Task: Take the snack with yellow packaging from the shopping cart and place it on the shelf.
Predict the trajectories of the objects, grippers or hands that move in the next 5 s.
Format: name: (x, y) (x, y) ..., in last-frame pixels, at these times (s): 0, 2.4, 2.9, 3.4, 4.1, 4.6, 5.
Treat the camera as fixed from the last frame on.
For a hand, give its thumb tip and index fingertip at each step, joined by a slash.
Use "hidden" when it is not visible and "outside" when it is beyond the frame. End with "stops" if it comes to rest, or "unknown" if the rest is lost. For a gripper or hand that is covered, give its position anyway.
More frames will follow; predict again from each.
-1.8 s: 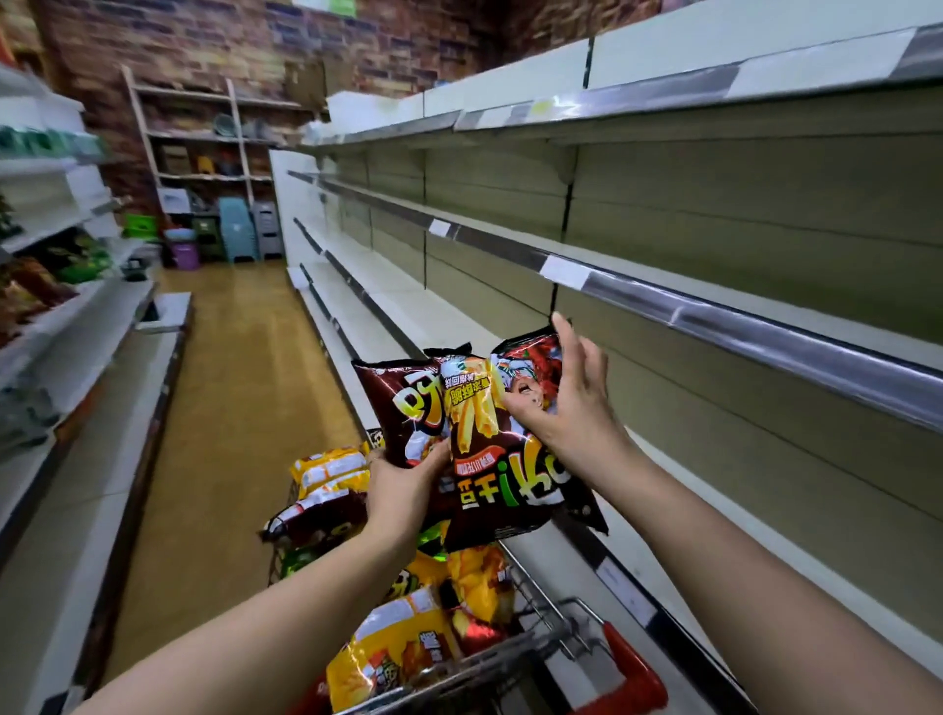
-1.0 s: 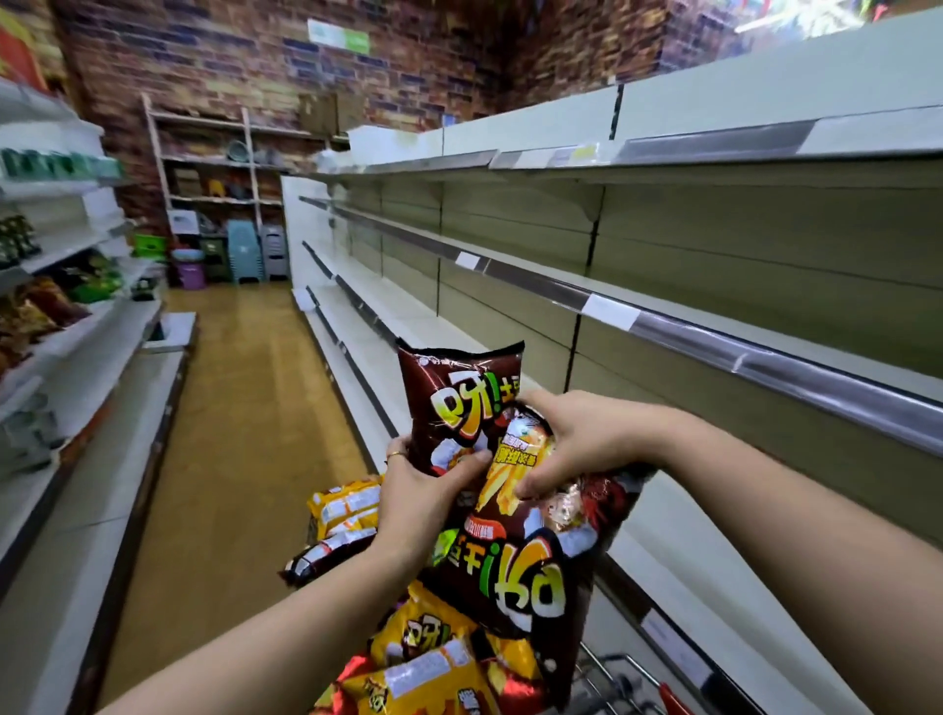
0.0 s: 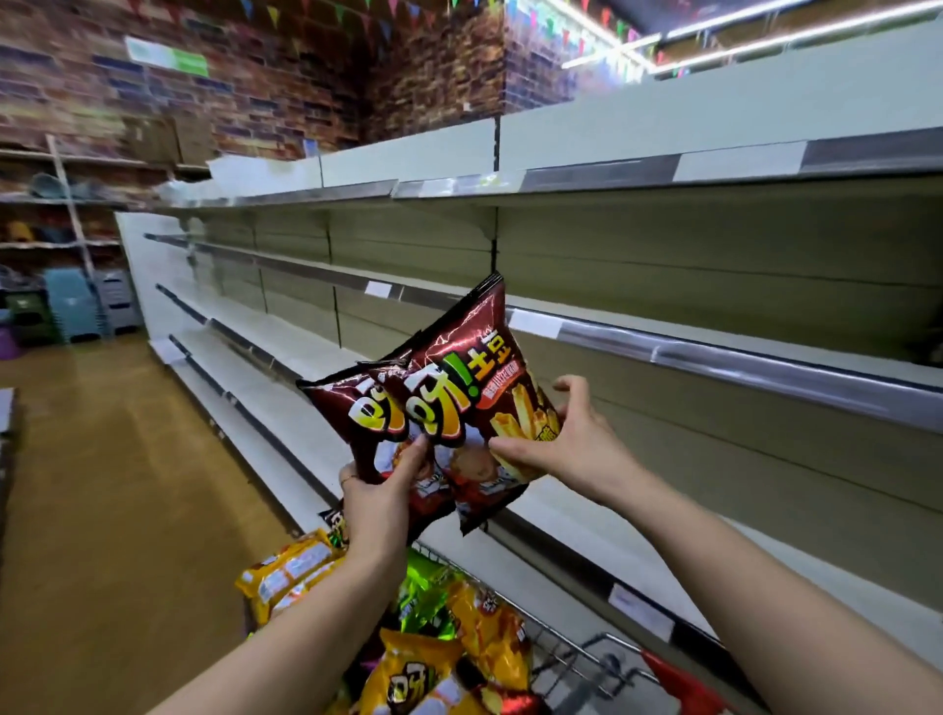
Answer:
dark brown potato snack bag: (377, 435) hidden (877, 260) stops
dark brown potato snack bag: (471, 405) outside outside stops
dark brown potato snack bag: (321, 627) (321, 627) (321, 627) (321, 627) (312, 602) (299, 634) (349, 576)
right hand: (485, 439)/(541, 385) outside outside (500, 445)/(505, 409) (331, 588)/(337, 530) (332, 623)/(299, 591) (360, 569)/(338, 553)

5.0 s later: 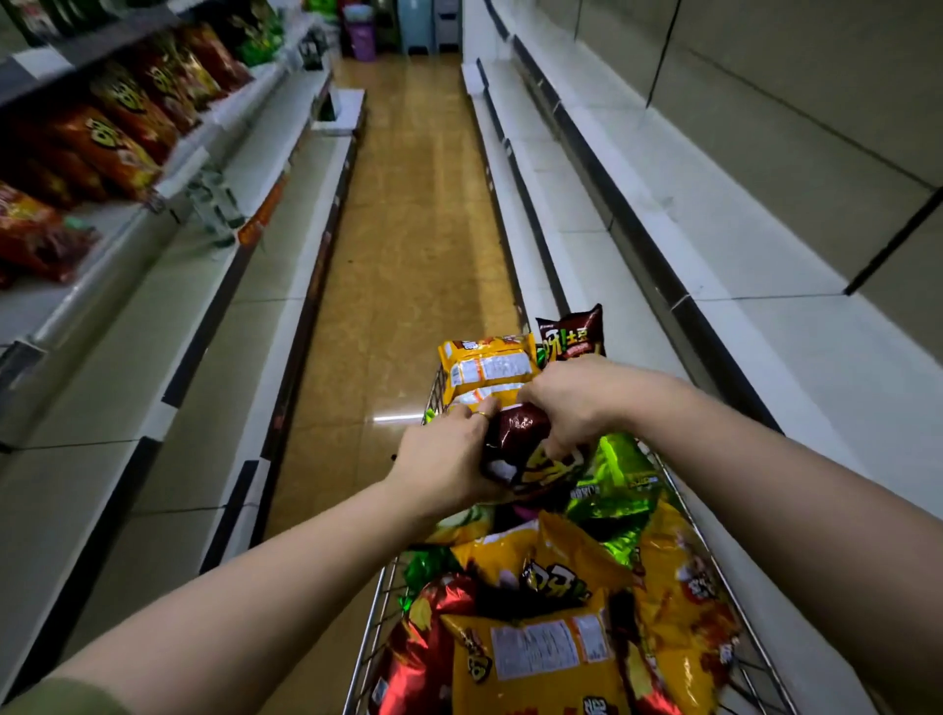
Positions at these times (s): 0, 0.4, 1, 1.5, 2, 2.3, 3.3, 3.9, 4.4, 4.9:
dark brown potato snack bag: (523, 445) (530, 428) (488, 385) (490, 377) (509, 397) (506, 394) hidden hidden hidden hidden
left hand: (517, 474)/(497, 381) (527, 446)/(530, 441) (491, 390)/(483, 385) (496, 382)/(489, 375) (511, 399)/(492, 389) (513, 401)/(494, 387) unknown
right hand: (539, 449)/(523, 405) (586, 323)/(586, 328) (578, 317)/(575, 331) (582, 333)/(613, 330) (554, 372)/(587, 352) (572, 340)/(597, 318) unknown

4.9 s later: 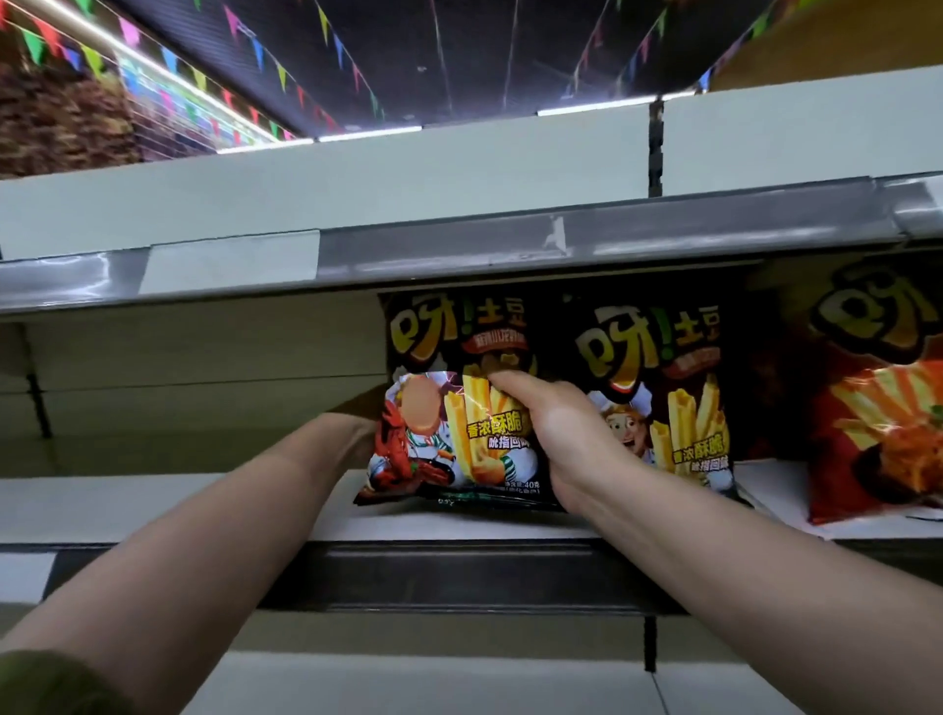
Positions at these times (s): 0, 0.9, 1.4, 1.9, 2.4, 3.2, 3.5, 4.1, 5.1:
dark brown potato snack bag: (463, 401) (473, 407) (502, 401) hidden hidden hidden hidden hidden hidden
left hand: (388, 432)/(417, 440) (480, 341)/(446, 328) (311, 444)/(319, 471) unknown
right hand: (481, 377)/(473, 396) (492, 459)/(465, 358) (416, 516)/(432, 399) unknown

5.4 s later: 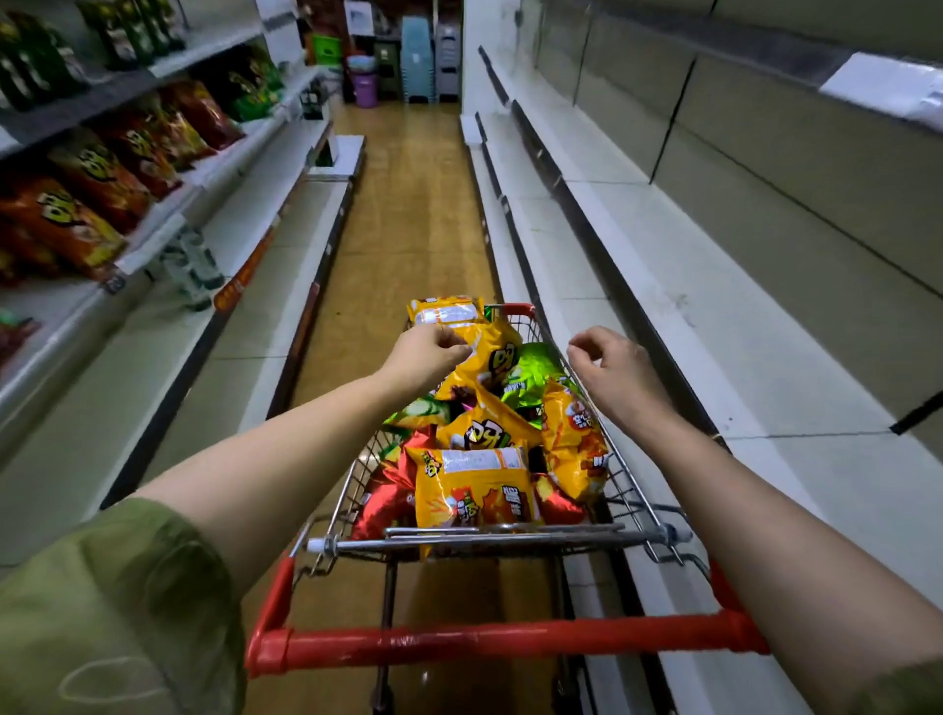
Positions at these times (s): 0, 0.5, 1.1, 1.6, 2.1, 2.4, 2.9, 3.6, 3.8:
yellow potato snack bag: (573, 441) (568, 454) (566, 444) (555, 396) (443, 349) (434, 377) (392, 374) (442, 369) (468, 350)
yellow potato snack bag: (473, 494) (473, 494) (473, 494) (473, 494) (473, 494) (479, 502) (489, 407) (523, 364) (550, 345)
left hand: (466, 343)/(465, 352) (465, 406)/(461, 407) (473, 436)/(469, 437) (538, 347)/(535, 384) (449, 335)/(426, 339) (435, 374)/(401, 364) (409, 360)/(359, 361) (468, 348)/(418, 349) (493, 326)/(449, 322)
right hand: (573, 344)/(568, 346) (543, 434)/(596, 401) (555, 433)/(589, 386) (569, 373)/(550, 355) (483, 373)/(475, 388) (459, 500)/(448, 447) (493, 412)/(491, 363) (525, 319)/(533, 326) (558, 292)/(577, 296)

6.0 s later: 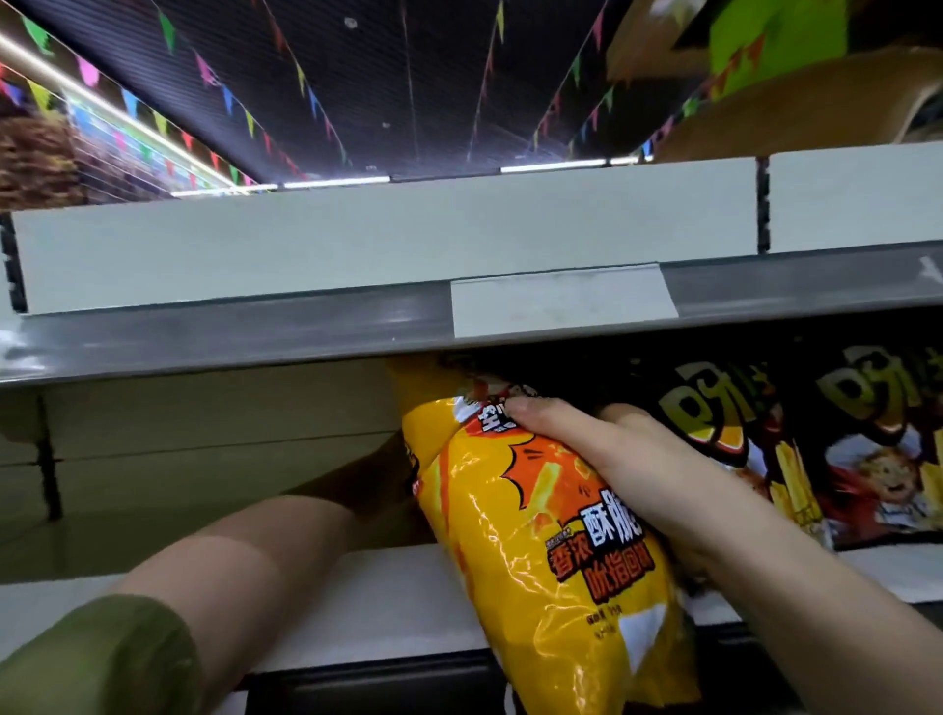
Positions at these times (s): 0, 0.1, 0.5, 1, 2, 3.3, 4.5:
yellow potato snack bag: (545, 534) (547, 528) (536, 520) (536, 526) (542, 606) (499, 493) (523, 480)
right hand: (498, 421)/(528, 454) (513, 409)/(531, 452) (506, 401)/(525, 437) (507, 388)/(556, 424) (550, 467)/(470, 496) (511, 437)/(544, 463) (387, 480)/(427, 411)

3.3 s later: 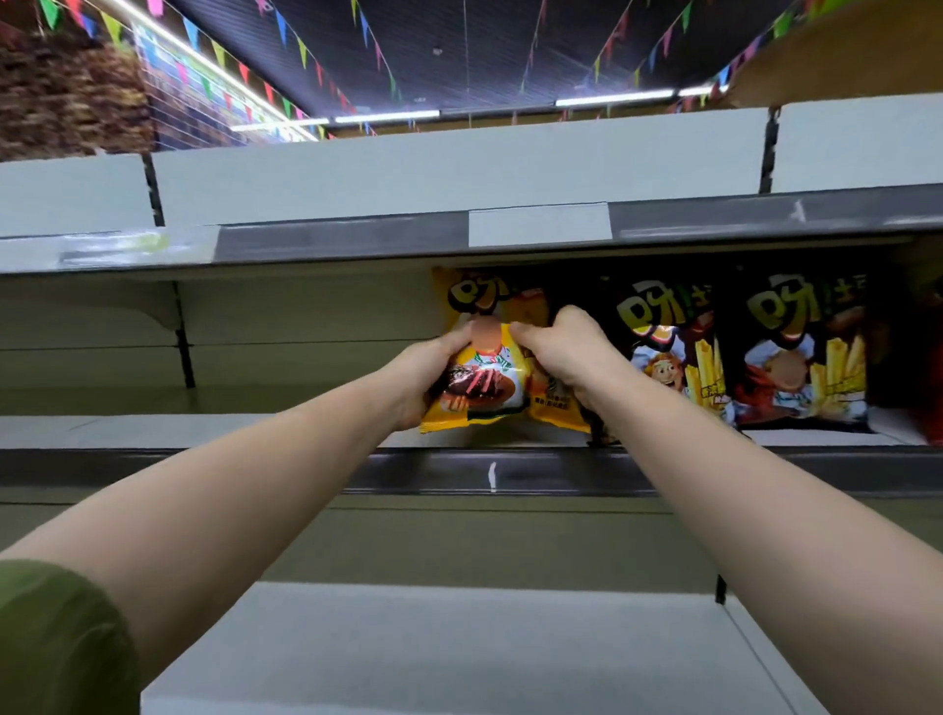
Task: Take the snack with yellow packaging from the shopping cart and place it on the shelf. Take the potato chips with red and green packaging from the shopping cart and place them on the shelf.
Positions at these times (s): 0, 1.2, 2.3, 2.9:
left hand: (486, 326)/(490, 359) (417, 382)/(399, 367) outside outside
right hand: (508, 321)/(529, 341) (425, 335)/(452, 300) outside outside

